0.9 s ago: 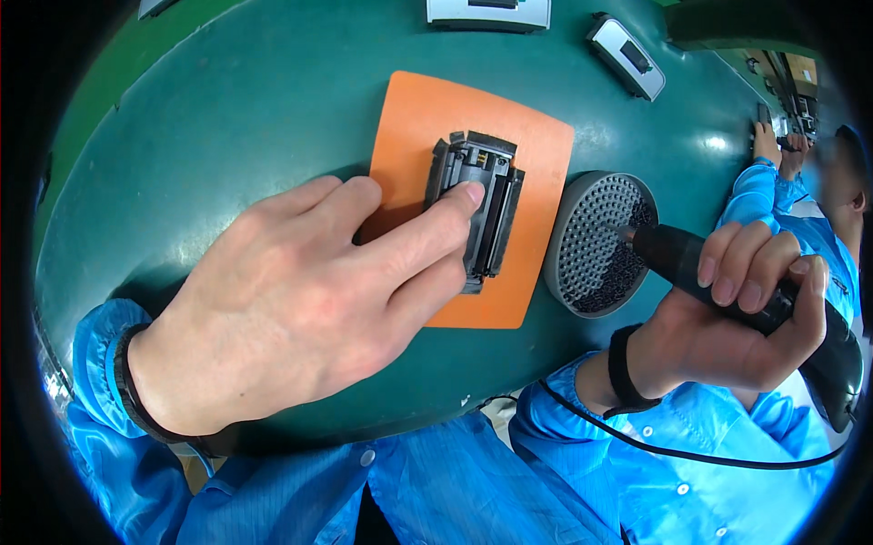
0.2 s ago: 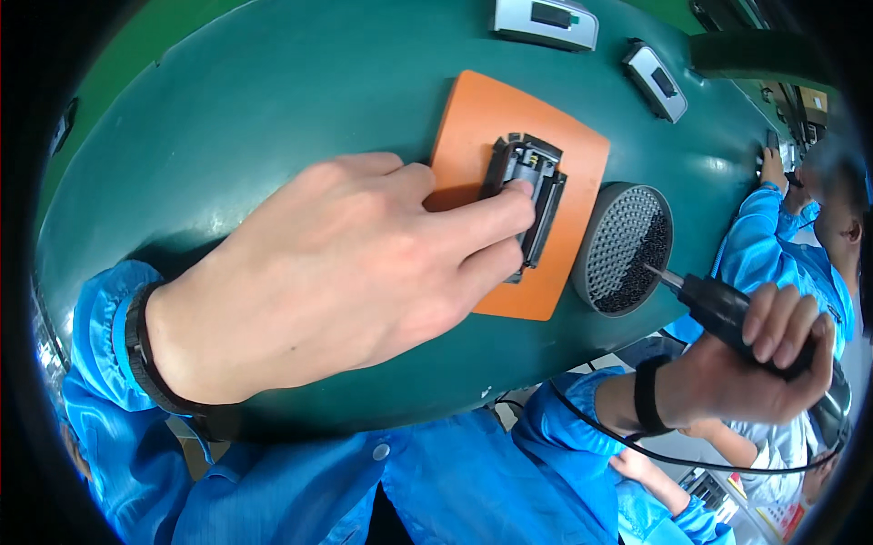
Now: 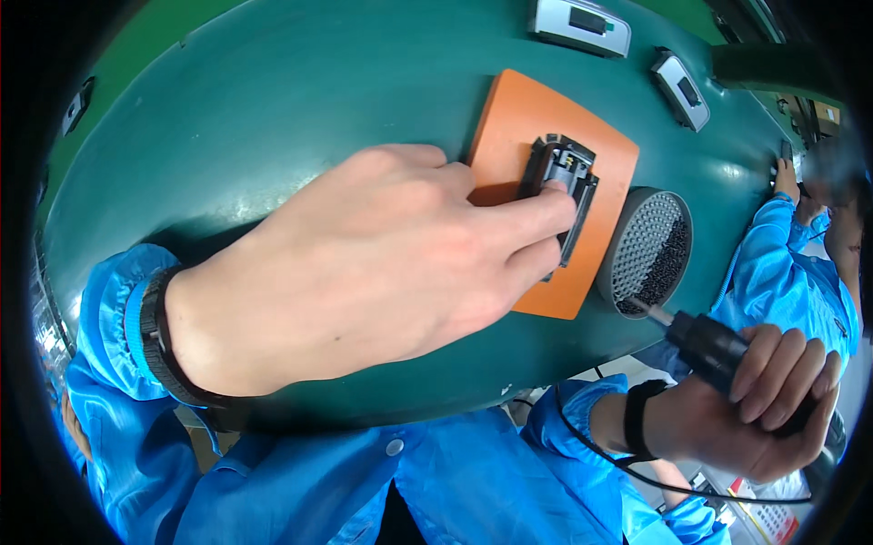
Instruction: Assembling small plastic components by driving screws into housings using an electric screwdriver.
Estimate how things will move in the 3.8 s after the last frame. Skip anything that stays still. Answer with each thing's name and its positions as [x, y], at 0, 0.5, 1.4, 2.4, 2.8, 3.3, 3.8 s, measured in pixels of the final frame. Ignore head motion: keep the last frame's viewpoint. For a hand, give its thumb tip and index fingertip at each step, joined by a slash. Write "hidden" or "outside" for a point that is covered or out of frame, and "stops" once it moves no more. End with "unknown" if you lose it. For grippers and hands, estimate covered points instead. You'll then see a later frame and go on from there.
black electric screwdriver: [750, 375] [711, 361] [721, 334] [758, 312] [751, 295] [772, 338] [710, 346]
black plastic housing with roller: [559, 199] [569, 184] [578, 183] [556, 199] [564, 197] [566, 202] [570, 190]
left hand: [437, 284]/[504, 233] [473, 258]/[497, 237] [486, 270]/[511, 236] [436, 301]/[517, 221] [440, 296]/[525, 217] [444, 295]/[519, 229] [472, 284]/[532, 229]
right hand: [824, 405]/[808, 404] [818, 400]/[791, 384] [829, 338]/[796, 329] [826, 336]/[806, 321] [827, 308]/[801, 308] [846, 351]/[817, 360] [820, 396]/[802, 381]

